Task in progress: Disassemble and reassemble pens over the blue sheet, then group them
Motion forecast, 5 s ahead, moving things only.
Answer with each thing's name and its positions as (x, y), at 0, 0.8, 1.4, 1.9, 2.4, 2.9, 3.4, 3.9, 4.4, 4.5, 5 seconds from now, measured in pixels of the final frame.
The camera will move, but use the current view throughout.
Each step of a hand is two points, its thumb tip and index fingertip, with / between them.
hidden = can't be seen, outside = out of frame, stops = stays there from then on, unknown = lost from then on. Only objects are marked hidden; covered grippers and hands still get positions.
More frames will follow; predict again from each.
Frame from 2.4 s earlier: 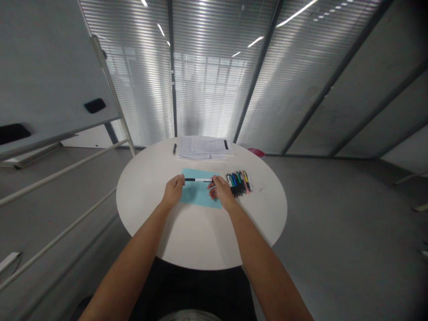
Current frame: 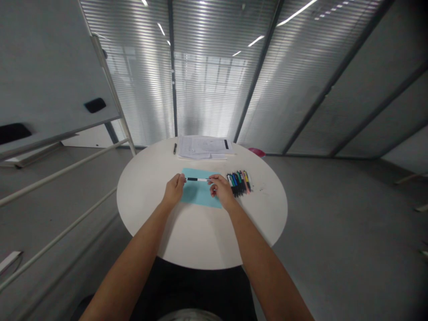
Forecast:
white pen barrel with black grip: (201, 180) (205, 178) (207, 177) (207, 177) (208, 177) (204, 179) (206, 178) (214, 176) (211, 181) (211, 180) (215, 178)
left hand: (183, 175)/(185, 183) (182, 175)/(181, 175) (177, 174)/(177, 175) (182, 187)/(183, 183) (180, 179)/(180, 173) (187, 179)/(186, 175) (186, 177)/(184, 178) (179, 175)/(177, 175) (183, 182)/(183, 181) stops
right hand: (212, 180)/(211, 179) (217, 178)/(216, 177) (219, 178)/(218, 176) (219, 178)/(218, 177) (219, 178)/(218, 177) (217, 178)/(215, 177) (219, 178)/(218, 175) (226, 176)/(226, 175) (218, 175)/(219, 176) (217, 175)/(217, 176) (224, 173)/(225, 174)

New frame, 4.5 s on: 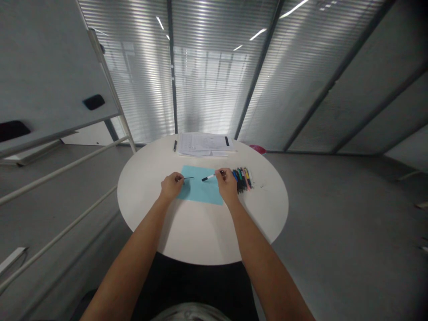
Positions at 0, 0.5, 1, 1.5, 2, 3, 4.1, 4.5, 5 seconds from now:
thin black ink refill: (185, 177) (185, 178) (187, 178) (196, 180) (202, 177) (202, 183) stops
right hand: (218, 172)/(218, 173) (225, 169)/(226, 171) (217, 182)/(215, 181) (208, 184)/(208, 179) (211, 180)/(210, 180) (217, 180)/(214, 180) (216, 183)/(214, 181) (214, 184)/(214, 184) (217, 178)/(216, 178)

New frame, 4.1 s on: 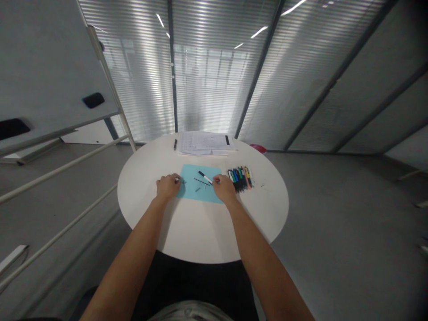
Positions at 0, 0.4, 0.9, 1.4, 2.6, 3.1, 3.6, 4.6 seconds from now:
white pen barrel with black grip: (207, 177) (206, 177) (210, 171) (213, 167) (209, 185) (208, 185) (209, 176) (204, 180)
left hand: (178, 182)/(180, 179) (178, 182)/(180, 179) (178, 182)/(180, 179) (178, 182)/(180, 179) (188, 178)/(191, 173) (199, 181)/(200, 180) (196, 175)/(194, 176) (191, 172)/(191, 172)
right hand: (216, 182)/(214, 180) (214, 183)/(214, 182) (217, 177)/(216, 177) (216, 177)/(215, 174) (206, 181)/(204, 180) (203, 181)/(202, 185) (204, 179)/(205, 175) (202, 182)/(201, 183)

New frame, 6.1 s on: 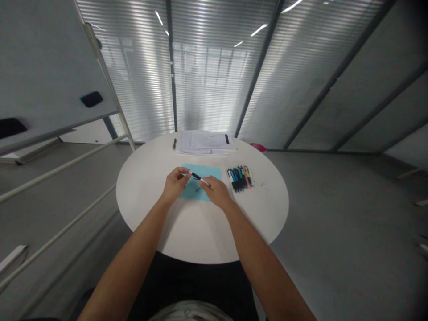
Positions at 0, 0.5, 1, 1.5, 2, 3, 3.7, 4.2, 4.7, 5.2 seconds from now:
white pen barrel with black grip: (203, 180) (205, 177) (213, 173) (211, 179) (211, 180) (205, 179) stops
thin black ink refill: (200, 181) (200, 181) (200, 181) (200, 181) (201, 182) (194, 175) (181, 169) (178, 168) (179, 167) (183, 169)
left hand: (191, 175)/(189, 171) (191, 175)/(190, 171) (193, 183)/(195, 184) (196, 188)/(194, 192) (196, 188)/(195, 191) (196, 179)/(196, 179) (189, 171)/(187, 173) (185, 169)/(183, 171) (186, 169)/(183, 171) (190, 172)/(188, 174)
right hand: (200, 182)/(200, 185) (202, 179)/(202, 185) (211, 175)/(210, 174) (212, 182)/(212, 181) (209, 183)/(212, 184) (202, 181)/(202, 181) (201, 182)/(201, 181) (201, 182)/(200, 184) stops

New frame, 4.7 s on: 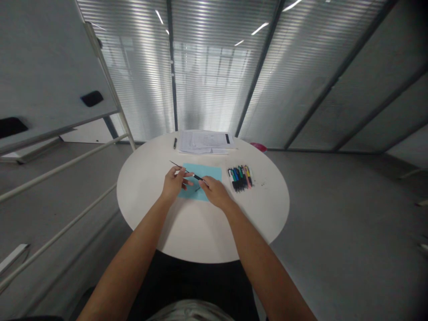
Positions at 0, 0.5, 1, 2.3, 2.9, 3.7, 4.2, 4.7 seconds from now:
white pen barrel with black grip: (204, 181) (203, 181) (204, 181) (211, 174) (207, 178) (207, 178) (207, 178) (202, 182)
thin black ink refill: (179, 166) (183, 168) (188, 170) hidden hidden hidden hidden hidden
small gray pen tip: (198, 189) (198, 189) (198, 189) hidden hidden (197, 187) (192, 174) (189, 173)
left hand: (187, 168)/(183, 171) (190, 171)/(188, 173) (195, 175)/(194, 176) (196, 189)/(199, 185) (196, 190)/(199, 190) (197, 187)/(199, 187) (191, 173)/(192, 172) (185, 169)/(185, 169)
right hand: (201, 182)/(201, 185) (201, 182)/(201, 185) (200, 183)/(200, 185) (209, 173)/(206, 174) (204, 179)/(203, 180) (203, 179)/(203, 181) (203, 179)/(202, 181) (200, 185)/(198, 185)

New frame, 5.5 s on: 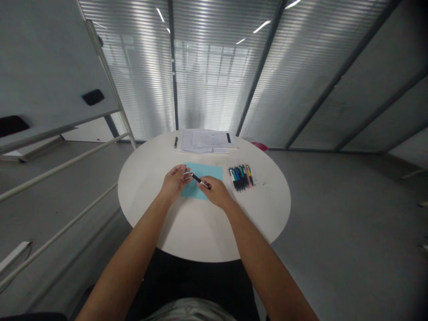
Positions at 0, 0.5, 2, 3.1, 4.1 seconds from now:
left hand: (186, 167)/(185, 167) (186, 167)/(185, 167) (186, 168)/(185, 167) (190, 171)/(189, 170) (193, 174)/(192, 173)

